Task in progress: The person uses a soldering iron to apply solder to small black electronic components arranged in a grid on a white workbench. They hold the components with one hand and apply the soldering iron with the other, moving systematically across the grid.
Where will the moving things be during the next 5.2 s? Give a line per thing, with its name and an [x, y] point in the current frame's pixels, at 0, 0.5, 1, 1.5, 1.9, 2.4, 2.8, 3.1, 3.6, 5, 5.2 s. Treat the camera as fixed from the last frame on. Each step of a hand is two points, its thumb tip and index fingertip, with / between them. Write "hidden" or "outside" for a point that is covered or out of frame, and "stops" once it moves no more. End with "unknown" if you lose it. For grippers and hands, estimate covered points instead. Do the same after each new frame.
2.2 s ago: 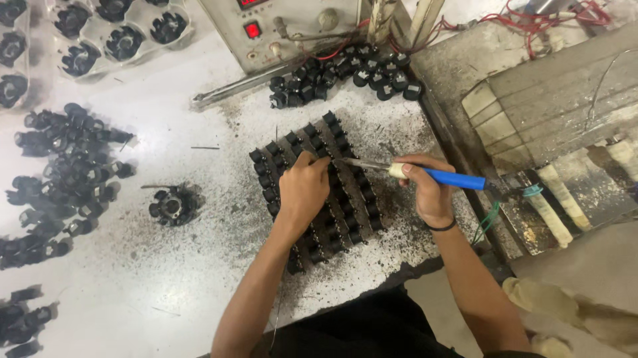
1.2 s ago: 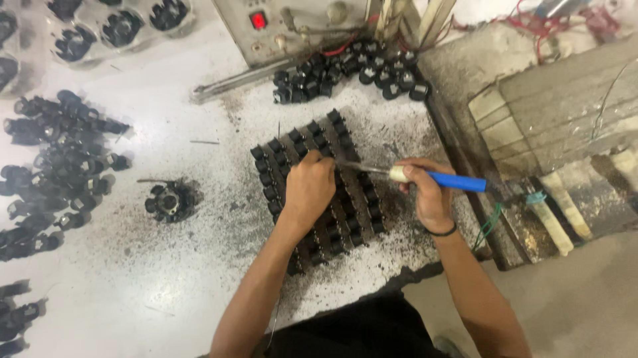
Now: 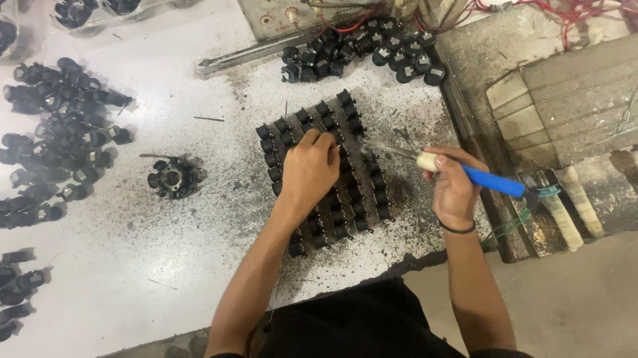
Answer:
soldering iron with blue handle: [445, 166] [429, 189] [432, 188] [432, 186] [449, 189] [433, 201] [437, 198] [440, 196] [439, 198] [431, 202] [430, 208]
left hand: [334, 146]/[331, 145] [339, 166]/[343, 160] [344, 166]/[343, 167] [341, 165]/[343, 163] [338, 162]/[337, 160] [343, 179]/[345, 174] [346, 179]/[347, 177] [345, 180]/[349, 173] [346, 177]/[347, 173] [348, 186]/[350, 183] [348, 185]/[353, 178]
right hand: [440, 160]/[430, 152] [423, 180]/[415, 173] [428, 179]/[418, 172] [428, 178]/[419, 171] [443, 181]/[435, 173] [429, 194]/[420, 186] [433, 191]/[423, 183] [436, 189]/[426, 181] [438, 191]/[428, 183] [428, 198]/[416, 191] [428, 202]/[417, 193]

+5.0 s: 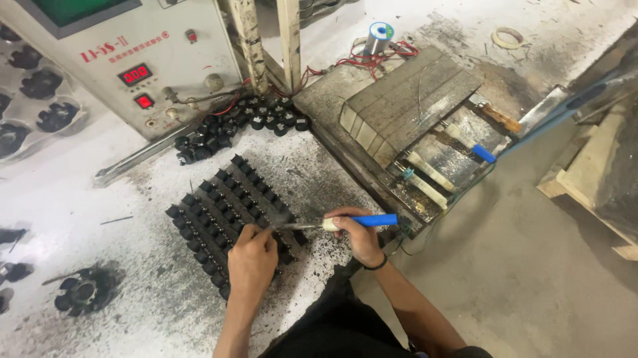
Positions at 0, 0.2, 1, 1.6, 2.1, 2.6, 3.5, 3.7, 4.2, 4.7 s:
soldering iron with blue handle: [342, 223] [343, 227] [354, 224] [368, 239] [363, 236] [366, 240] [381, 232] [381, 256] [377, 257] [375, 262]
left hand: [269, 237]/[270, 233] [269, 236]/[271, 228] [273, 236]/[274, 236] [278, 254]/[281, 243] [282, 250]/[284, 245] [283, 252]/[285, 244] [279, 247]/[277, 246] [286, 268]/[287, 257] [289, 266]/[291, 256] [292, 267]/[294, 255]
right hand: [338, 220]/[328, 219] [339, 223]/[329, 220] [349, 220]/[339, 216] [362, 235]/[351, 229] [357, 232]/[347, 230] [357, 234]/[348, 230] [374, 228]/[363, 221] [376, 249]/[365, 243] [372, 251]/[360, 247] [368, 255]/[358, 250]

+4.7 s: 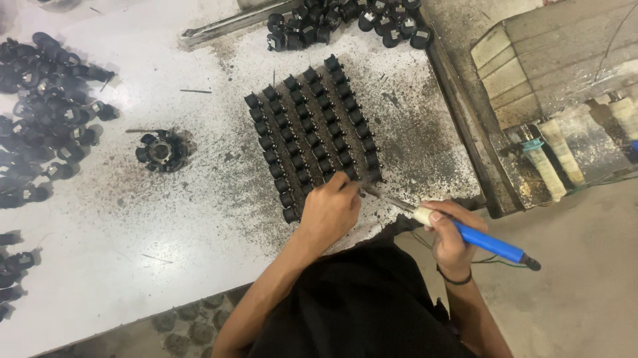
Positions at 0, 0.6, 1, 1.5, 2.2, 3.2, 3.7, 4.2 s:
soldering iron with blue handle: [445, 225] [452, 221] [443, 225] [448, 99] [405, 81] [405, 76] stops
thin solder wire: hidden hidden hidden [236, 286] [275, 178] [274, 181] [276, 186] [280, 185]
left hand: [354, 196]/[359, 186] [350, 193]/[353, 189] [351, 191]/[352, 186] [80, 189]/[86, 178] [319, 69]/[323, 67] [322, 67]/[322, 65] [321, 67]/[320, 72] [321, 67]/[323, 67]
right hand: [440, 215]/[430, 205] [446, 213]/[435, 202] [433, 215]/[426, 205] [466, 83]/[432, 71] [399, 73]/[389, 71] [396, 67]/[388, 68] stops

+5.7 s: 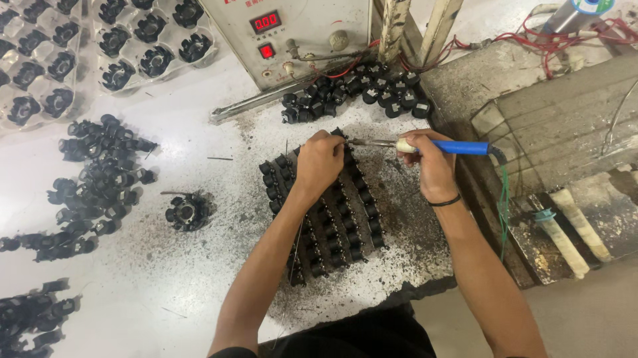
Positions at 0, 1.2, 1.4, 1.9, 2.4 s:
soldering iron with blue handle: [422, 146] [422, 147] [422, 147] [431, 162] [431, 161]
left hand: [340, 144]/[342, 142] [340, 143]/[343, 141] [341, 143]/[343, 142] [344, 157]/[348, 149] [348, 155]/[349, 151]
right hand: [414, 138]/[404, 139] [415, 137]/[406, 138] [413, 138]/[405, 139] [423, 154]/[414, 152] [423, 153]/[412, 150]

